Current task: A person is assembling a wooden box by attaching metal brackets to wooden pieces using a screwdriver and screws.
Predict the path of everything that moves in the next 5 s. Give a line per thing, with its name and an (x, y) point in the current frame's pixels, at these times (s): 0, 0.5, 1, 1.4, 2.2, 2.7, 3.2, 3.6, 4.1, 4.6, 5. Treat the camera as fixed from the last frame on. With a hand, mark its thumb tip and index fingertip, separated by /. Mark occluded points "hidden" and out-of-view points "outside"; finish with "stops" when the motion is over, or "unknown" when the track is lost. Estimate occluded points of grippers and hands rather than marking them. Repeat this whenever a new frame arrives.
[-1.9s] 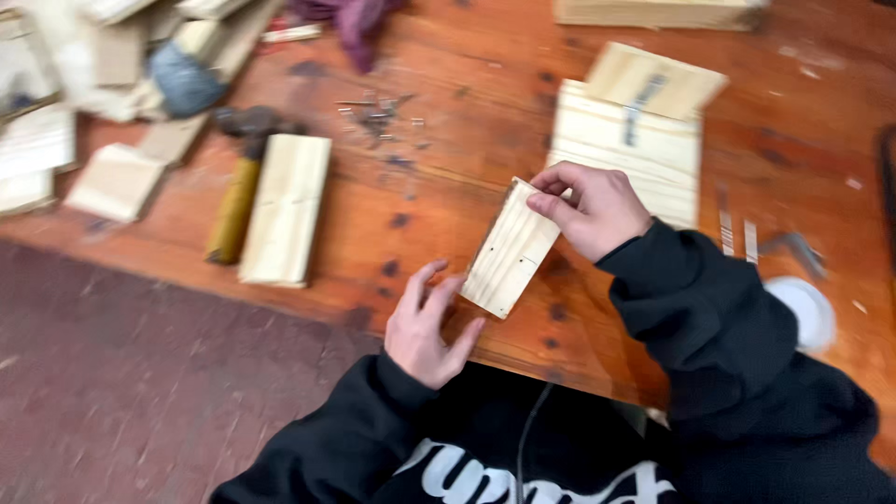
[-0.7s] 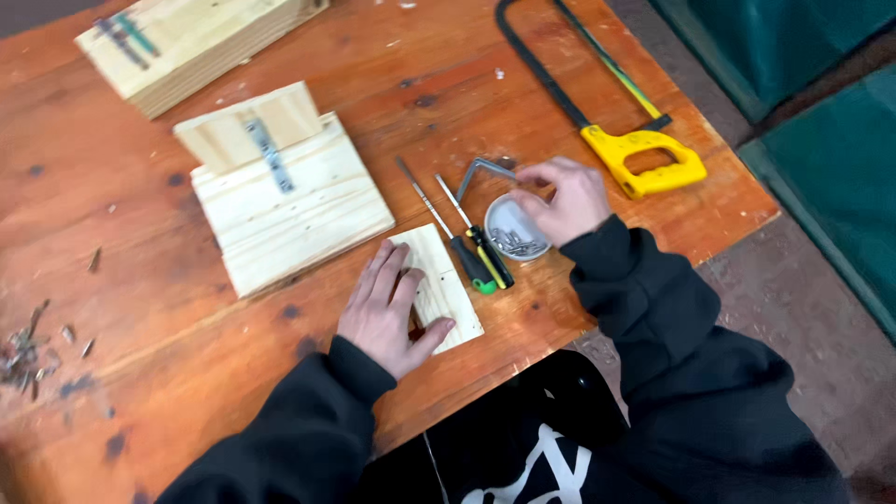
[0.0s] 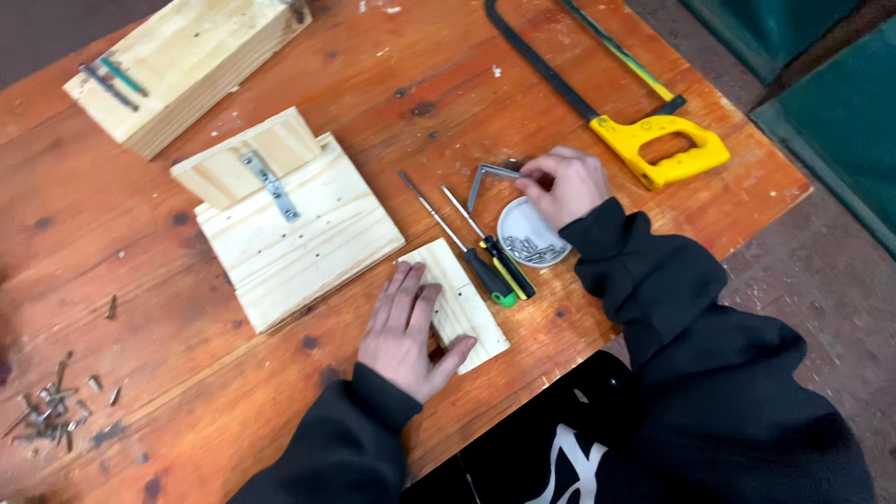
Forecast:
metal L-bracket: (487, 172) (490, 172) (502, 203) (438, 328) (455, 315) stops
left hand: (472, 337)/(437, 289) (474, 342)/(435, 293) (474, 349)/(434, 298) (466, 356)/(430, 313) (436, 339)/(426, 328) (425, 341)/(426, 327) (428, 340)/(425, 328) (429, 339)/(426, 325) (430, 339)/(427, 324) (463, 357)/(435, 310) (466, 353)/(441, 312)
right hand: (520, 181)/(524, 174) (530, 179)/(527, 175) (539, 179)/(528, 177) (454, 281)/(447, 289) (476, 309)/(447, 269) (472, 311)/(444, 274) (474, 309)/(447, 275) (473, 310)/(450, 277) (472, 312)/(451, 277) (538, 281)/(537, 239) (531, 257)/(537, 251)

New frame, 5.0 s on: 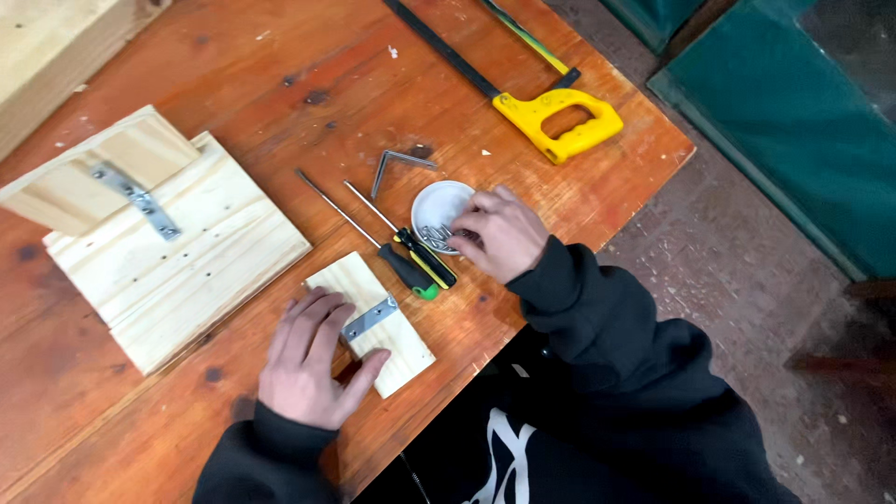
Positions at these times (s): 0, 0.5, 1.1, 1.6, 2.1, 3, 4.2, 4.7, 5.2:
small silver screw: hidden (431, 238) (373, 303) (372, 307) stops
green and black screwdriver: (385, 252) (385, 252) (385, 252) (385, 252) (385, 252) (385, 252) (423, 244) (379, 263) (358, 278)
left hand: (386, 351)/(353, 312) (391, 353)/(358, 314) (383, 356)/(361, 325) (383, 357)/(362, 326) (381, 356)/(361, 325) (381, 354)/(361, 326) (369, 317)/(367, 314) stops
right hand: (447, 240)/(453, 233) (442, 235)/(442, 233) (372, 298)/(346, 265) (372, 303)/(335, 262) (368, 309)/(336, 266) (413, 276)/(420, 255) (480, 214)/(483, 157) (398, 239)/(385, 177) (327, 305)/(322, 230)

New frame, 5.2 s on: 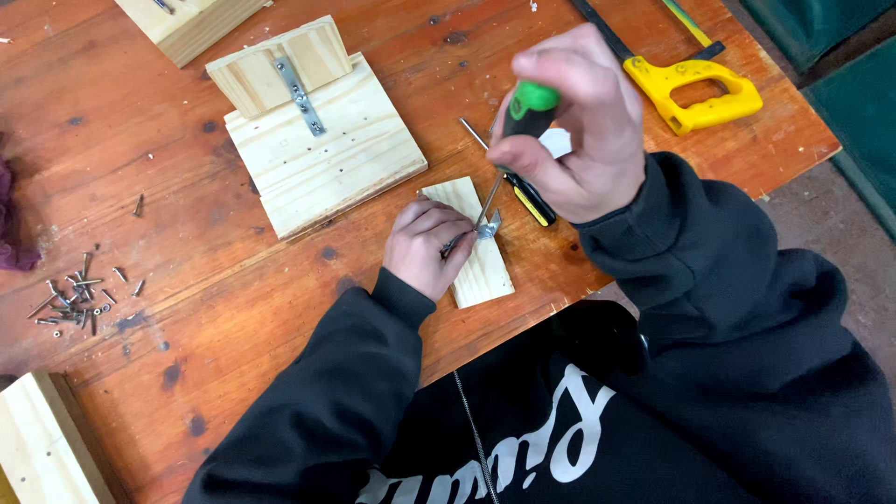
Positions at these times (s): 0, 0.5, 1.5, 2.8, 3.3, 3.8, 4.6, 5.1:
green and black screwdriver: (514, 144) (491, 144) (494, 163) (490, 152) (487, 150) (481, 164) (496, 159) (487, 165)
right hand: (494, 148)/(517, 69) (522, 108)/(496, 65) (518, 141)/(489, 79) (482, 135)/(511, 70) (458, 155)/(496, 97) (443, 174)/(484, 114) (459, 127)/(512, 105) (453, 149)/(486, 106)

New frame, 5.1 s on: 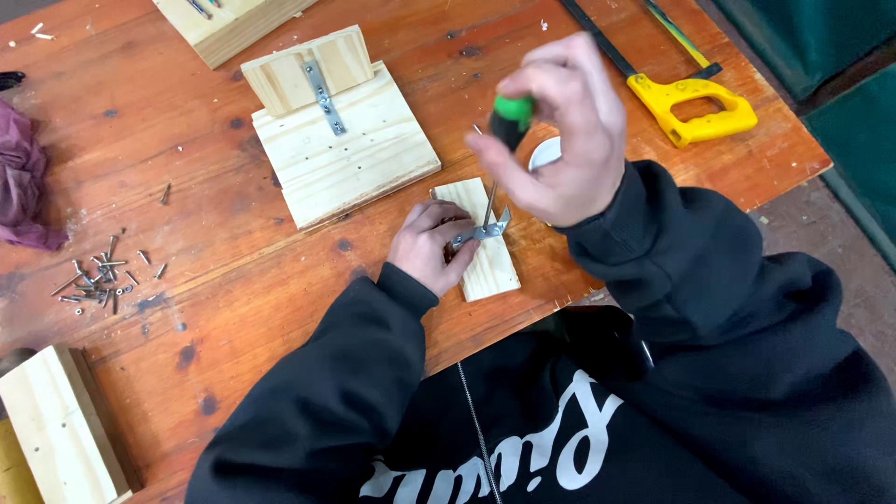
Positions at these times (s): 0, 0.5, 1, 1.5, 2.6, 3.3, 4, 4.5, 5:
metal L-bracket: (490, 230) (486, 228) (488, 228) (487, 227) (494, 211) stops
green and black screwdriver: (501, 148) (476, 153) (478, 162) (498, 149) (537, 123) (503, 205) stops
left hand: (477, 238)/(475, 227) (476, 239)/(475, 226) (478, 237)/(475, 226) (477, 238)/(474, 225) (485, 282)/(476, 225) (490, 278)/(476, 226) (473, 251)/(474, 223) (462, 247)/(467, 224) (459, 245)/(464, 223)
right hand: (471, 132)/(504, 90) (458, 155)/(464, 93) (479, 157)/(470, 98) (487, 132)/(510, 78) (566, 141)/(609, 136) (523, 239)/(536, 228) (558, 188)/(560, 183) (544, 201)/(536, 200) (499, 248)/(488, 260)

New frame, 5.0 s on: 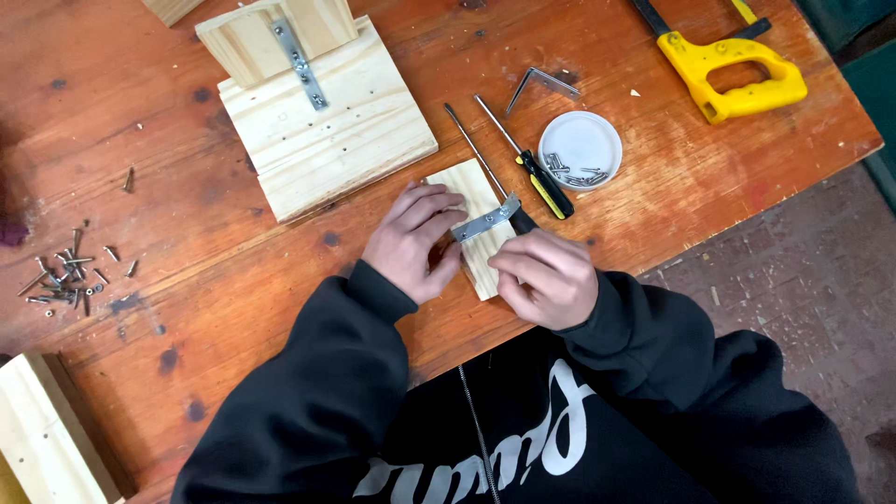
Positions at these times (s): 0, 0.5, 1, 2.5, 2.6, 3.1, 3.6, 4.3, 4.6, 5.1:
right hand: (504, 255)/(491, 269) (496, 387)/(496, 389) (493, 369)/(480, 354) (478, 231)/(462, 236) (476, 234)/(460, 236) (467, 237)/(460, 234) (467, 237)/(464, 233) (464, 234)/(466, 230) (466, 237)/(467, 233) (513, 229)/(517, 222)

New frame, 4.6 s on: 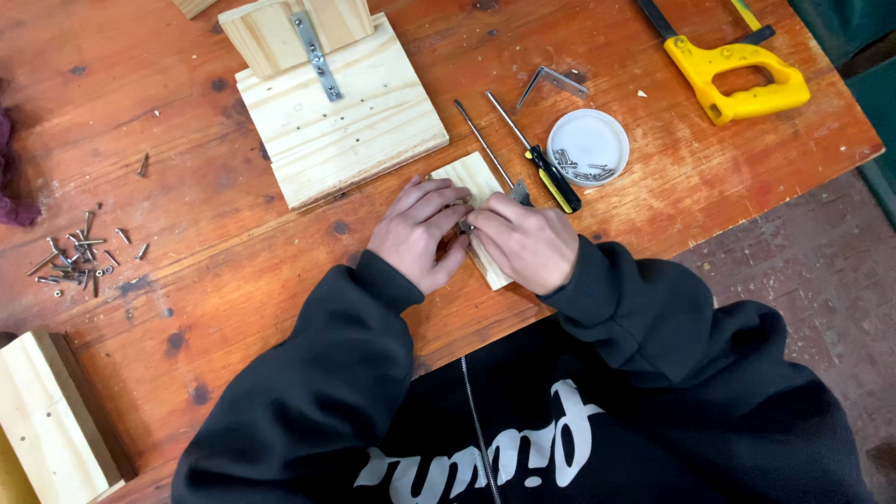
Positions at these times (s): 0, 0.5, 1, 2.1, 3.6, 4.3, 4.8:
metal L-bracket: (517, 193) (517, 193) (502, 211) stops
small silver screw: (465, 225) (467, 226) (473, 222) (474, 225) (479, 247) stops
green and black screwdriver: (508, 182) (508, 182) (520, 203) (584, 159) (510, 161) (502, 154) (492, 151)
left hand: (468, 237)/(467, 212) (475, 238)/(472, 213) (471, 228)/(470, 224) (473, 228)/(477, 220) (468, 227)/(472, 224) (470, 227)/(473, 222) (491, 263)/(472, 198)
right hand: (476, 228)/(476, 225) (522, 221)/(526, 214) (534, 236)/(539, 210) (617, 140)/(674, 68) (499, 163)/(559, 88) (502, 149)/(549, 85) (504, 147)/(531, 71)

